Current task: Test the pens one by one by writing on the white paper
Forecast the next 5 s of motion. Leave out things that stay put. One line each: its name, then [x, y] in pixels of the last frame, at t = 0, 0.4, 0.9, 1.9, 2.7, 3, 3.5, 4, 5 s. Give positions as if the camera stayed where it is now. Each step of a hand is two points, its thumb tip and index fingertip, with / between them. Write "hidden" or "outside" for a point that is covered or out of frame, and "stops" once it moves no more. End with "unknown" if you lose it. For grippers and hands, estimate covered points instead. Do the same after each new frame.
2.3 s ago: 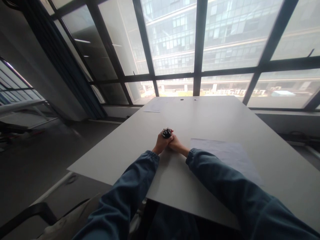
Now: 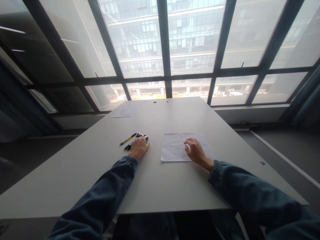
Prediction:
green and black pen: hidden [150, 138] [171, 138] [182, 139] stops
left hand: [149, 142]/[146, 143] [153, 139]/[151, 142] [174, 139]/[169, 132] [172, 141]/[173, 139] stops
right hand: [186, 146]/[183, 144] [185, 149]/[184, 148] [180, 143]/[177, 147] [193, 139]/[192, 137] stops

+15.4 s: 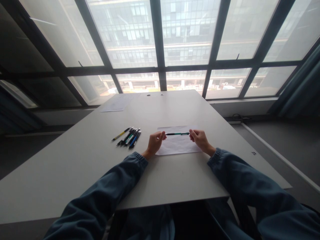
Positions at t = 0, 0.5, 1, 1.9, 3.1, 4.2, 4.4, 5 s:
right hand: [190, 129]/[190, 138] [189, 129]/[191, 139] [190, 129]/[192, 139] [189, 129]/[192, 140] [190, 129]/[191, 138] [188, 131]/[189, 132] [187, 131]/[187, 131] [182, 130]/[183, 130]

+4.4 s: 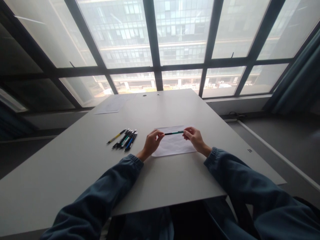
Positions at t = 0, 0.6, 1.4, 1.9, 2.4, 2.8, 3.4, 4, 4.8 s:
left hand: [164, 135]/[164, 136] [159, 131]/[157, 139] [161, 131]/[159, 129] [160, 130]/[159, 130] [164, 132]/[162, 138] [168, 135]/[167, 130] [166, 134]/[165, 135] stops

